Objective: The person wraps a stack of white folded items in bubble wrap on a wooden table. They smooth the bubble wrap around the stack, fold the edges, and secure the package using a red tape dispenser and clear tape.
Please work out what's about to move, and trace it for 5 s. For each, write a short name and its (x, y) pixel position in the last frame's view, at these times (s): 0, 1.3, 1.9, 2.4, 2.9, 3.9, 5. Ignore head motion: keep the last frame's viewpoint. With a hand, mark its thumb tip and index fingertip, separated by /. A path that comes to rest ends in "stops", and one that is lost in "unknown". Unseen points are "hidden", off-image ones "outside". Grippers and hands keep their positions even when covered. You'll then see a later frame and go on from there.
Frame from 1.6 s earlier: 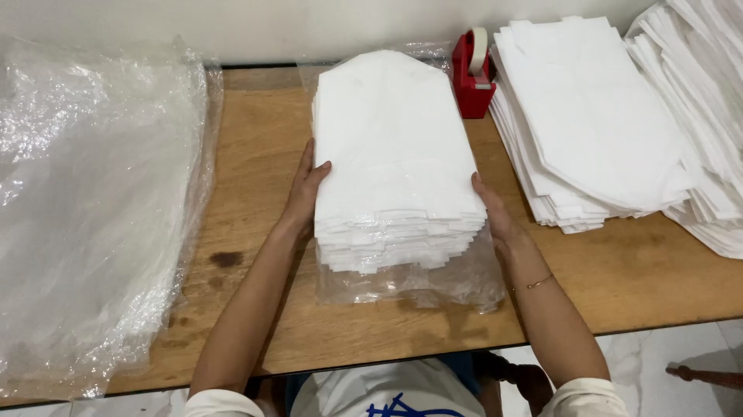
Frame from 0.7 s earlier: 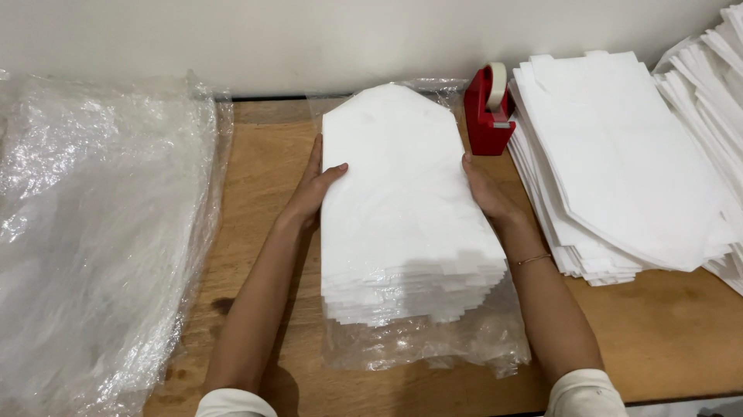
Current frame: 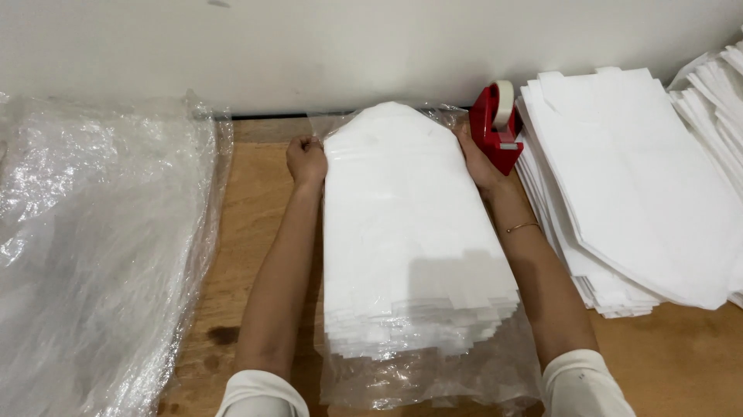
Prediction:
stack of white folded bags: (409, 226) (408, 269) (415, 278) (406, 272) (404, 259) (401, 269) (401, 266)
clear plastic bag: (413, 253) (413, 291) (419, 304) (409, 300) (406, 300) stops
left hand: (315, 142)/(317, 140) outside/(395, 373) (422, 410)/(422, 403) (399, 412)/(400, 402) (393, 402)/(396, 400) (418, 412)/(419, 402) outside/(418, 416)
right hand: (460, 124)/(453, 123) (526, 403)/(538, 370) (389, 343)/(372, 328) (399, 391)/(394, 354) (390, 353)/(396, 326) (408, 314)/(399, 295) (365, 336)/(393, 270)

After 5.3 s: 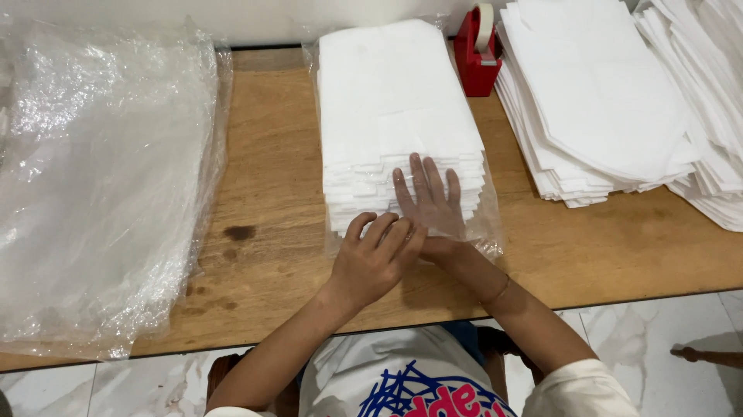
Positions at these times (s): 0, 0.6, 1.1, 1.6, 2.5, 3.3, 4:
left hand: (419, 236)/(420, 233) (430, 228)/(437, 222) (426, 234)/(426, 231) (416, 231)/(418, 229) (402, 230)/(403, 236) (401, 232)/(402, 235) (401, 229)/(401, 229)
right hand: (395, 203)/(397, 169) (418, 209)/(413, 168) (409, 189)/(405, 162) (365, 214)/(380, 166) (367, 212)/(385, 191) (379, 213)/(389, 196) (403, 257)/(407, 256)

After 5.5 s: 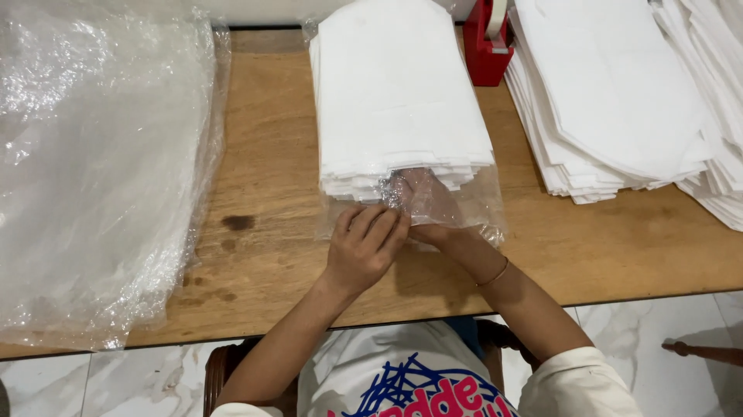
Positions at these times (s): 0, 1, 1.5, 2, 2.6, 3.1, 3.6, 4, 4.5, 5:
left hand: (406, 221)/(407, 219) (408, 224)/(410, 221) (403, 224)/(410, 216) (407, 225)/(414, 219) (413, 224)/(413, 220) (462, 191)/(462, 186) (467, 218)/(462, 211) (466, 215)/(464, 205) (445, 213)/(448, 203) (431, 225)/(439, 208)
right hand: (392, 185)/(399, 180) (397, 222)/(392, 220) (406, 204)/(402, 187) (426, 157)/(396, 155) (397, 184)/(375, 165) (395, 191)/(375, 167) (382, 211)/(376, 169) (382, 205)/(376, 169) (416, 271)/(424, 259) (436, 214)/(436, 189)

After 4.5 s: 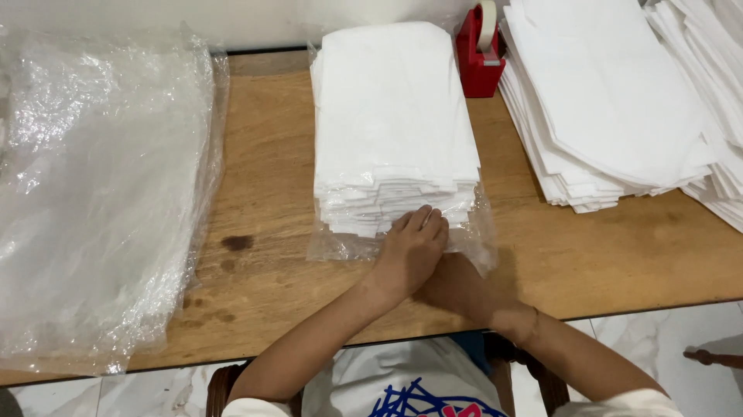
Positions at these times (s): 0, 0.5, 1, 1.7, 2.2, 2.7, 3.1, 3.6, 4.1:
left hand: (439, 232)/(441, 222) (427, 243)/(434, 226) (426, 233)/(429, 223) (448, 238)/(449, 228) (402, 285)/(405, 278) (381, 263)/(382, 264) (383, 274)/(381, 272) (436, 268)/(444, 249) (437, 250)/(441, 242)
right hand: (414, 289)/(423, 277) (429, 234)/(427, 209) (409, 269)/(415, 260) (396, 207)/(359, 224) (390, 239)/(354, 220) (389, 234)/(356, 217) (377, 228)/(354, 215) (378, 220)/(355, 214) (385, 219)/(356, 204)

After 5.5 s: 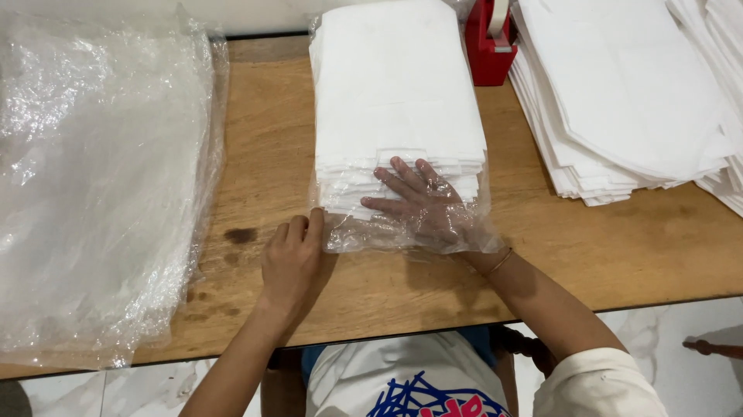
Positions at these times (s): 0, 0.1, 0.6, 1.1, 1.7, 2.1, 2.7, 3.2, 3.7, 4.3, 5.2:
left hand: (314, 235)/(314, 217) (309, 234)/(315, 219) (316, 248)/(322, 234) (404, 229)/(409, 223) (400, 233)/(401, 230) (402, 237)/(403, 231) (398, 231)/(398, 229) (401, 235)/(403, 229) (396, 230)/(399, 226) (395, 231)/(399, 224) (393, 231)/(401, 220)
right hand: (376, 243)/(356, 198) (376, 237)/(355, 200) (381, 217)/(359, 202) (388, 212)/(364, 196) (400, 203)/(371, 182) (406, 208)/(374, 194) (417, 171)/(388, 166) (394, 213)/(402, 205) (384, 212)/(391, 207) (409, 233)/(416, 228) (416, 248)/(424, 247)

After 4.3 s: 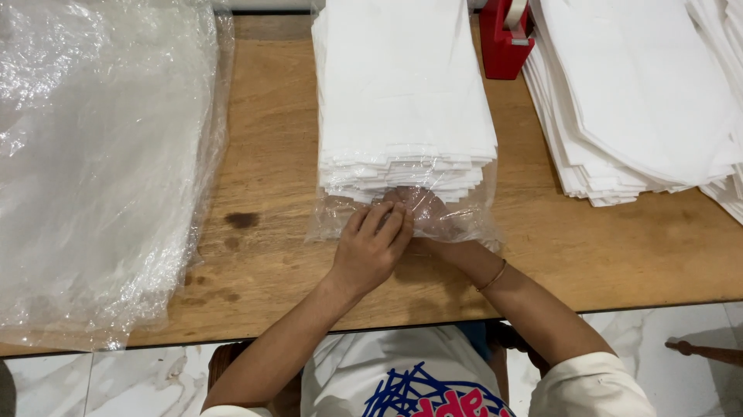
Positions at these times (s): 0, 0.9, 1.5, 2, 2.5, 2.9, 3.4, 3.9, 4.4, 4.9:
left hand: (405, 226)/(409, 219) (404, 226)/(412, 215) (408, 226)/(413, 218) (411, 228)/(417, 217) (414, 225)/(420, 216) (408, 228)/(419, 215) (406, 229)/(415, 216) (398, 217)/(407, 207) (395, 204)/(399, 192) (394, 207)/(398, 196)
right hand: (410, 226)/(418, 222) (417, 242)/(425, 241) (408, 231)/(416, 233) (379, 200)/(391, 208) (376, 190)/(387, 210) (387, 186)/(385, 173) (379, 178)/(382, 190) (391, 207)/(387, 183) (420, 233)/(408, 220) (435, 204)/(435, 200)

